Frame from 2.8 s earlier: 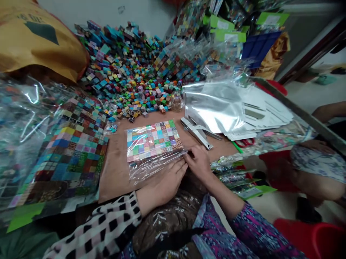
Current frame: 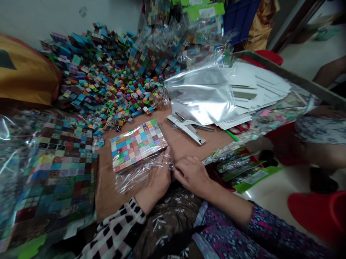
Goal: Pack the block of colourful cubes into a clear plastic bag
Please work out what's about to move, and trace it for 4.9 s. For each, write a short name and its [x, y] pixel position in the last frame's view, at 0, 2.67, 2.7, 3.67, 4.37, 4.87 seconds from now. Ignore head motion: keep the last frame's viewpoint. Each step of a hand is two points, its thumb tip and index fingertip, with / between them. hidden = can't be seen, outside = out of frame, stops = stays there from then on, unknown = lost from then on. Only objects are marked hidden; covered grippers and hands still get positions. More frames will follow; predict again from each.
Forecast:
right hand: [175, 168]/[176, 168] [140, 184]/[140, 187] [140, 184]/[140, 188] [163, 174]/[158, 162] [168, 154]/[168, 145] [167, 159]/[162, 147]

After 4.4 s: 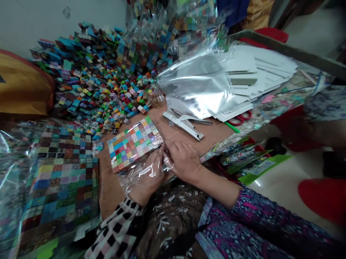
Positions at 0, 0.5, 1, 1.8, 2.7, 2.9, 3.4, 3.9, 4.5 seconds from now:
right hand: [166, 153]/[165, 144] [164, 158]/[159, 147] [169, 155]/[172, 158] [166, 166]/[172, 169] [172, 159]/[179, 167] [174, 158]/[178, 165] [171, 187]/[178, 194] [135, 184]/[124, 182] [123, 180]/[123, 178]

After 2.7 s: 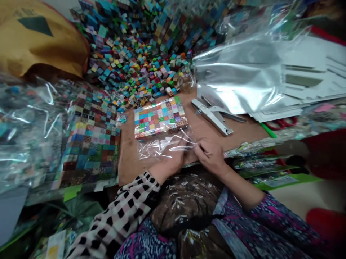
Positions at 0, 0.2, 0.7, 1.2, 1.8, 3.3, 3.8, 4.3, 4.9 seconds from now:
left hand: [183, 149]/[192, 134] [172, 169]/[184, 160] [145, 160]/[141, 163] [142, 160]/[145, 168] [146, 164]/[149, 173] [152, 159]/[153, 168] [153, 160]/[154, 169] [153, 161]/[154, 170] [149, 160]/[151, 171]
right hand: [194, 144]/[199, 154] [197, 144]/[199, 152] [189, 170]/[193, 177] [152, 159]/[142, 154] [142, 152]/[141, 150] [141, 147]/[140, 149] [142, 146]/[139, 148] [141, 146]/[140, 149] [145, 149]/[142, 149]

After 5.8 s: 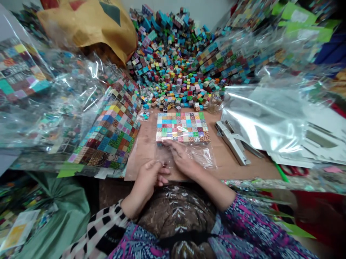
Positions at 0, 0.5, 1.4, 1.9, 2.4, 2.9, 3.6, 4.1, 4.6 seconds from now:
right hand: [170, 148]/[161, 142] [167, 143]/[159, 140] [166, 145]/[161, 146] [182, 161]/[177, 150] [181, 150]/[174, 153] [179, 155]/[173, 152] [201, 169]/[203, 154] [193, 161]/[188, 153] [193, 154]/[189, 155]

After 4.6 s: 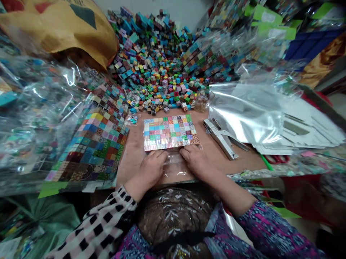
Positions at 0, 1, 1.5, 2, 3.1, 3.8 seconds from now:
clear plastic bag with block of colourful cubes: [171, 138] [171, 139] [170, 136] [169, 138] [169, 120] [173, 133]
left hand: [161, 158]/[168, 155] [161, 161]/[165, 153] [164, 135]/[163, 126] [158, 141]/[157, 132] [125, 119]/[134, 111] [133, 109]/[141, 109]
right hand: [185, 155]/[181, 156] [185, 161]/[179, 159] [168, 130]/[168, 119] [189, 130]/[189, 121] [213, 104]/[212, 99] [221, 98]/[215, 92]

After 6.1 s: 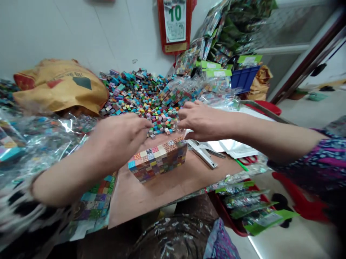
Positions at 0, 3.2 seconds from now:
left hand: [147, 133]/[149, 133] [132, 189]/[131, 181]
right hand: [187, 133]/[187, 131] [172, 200]/[172, 209]

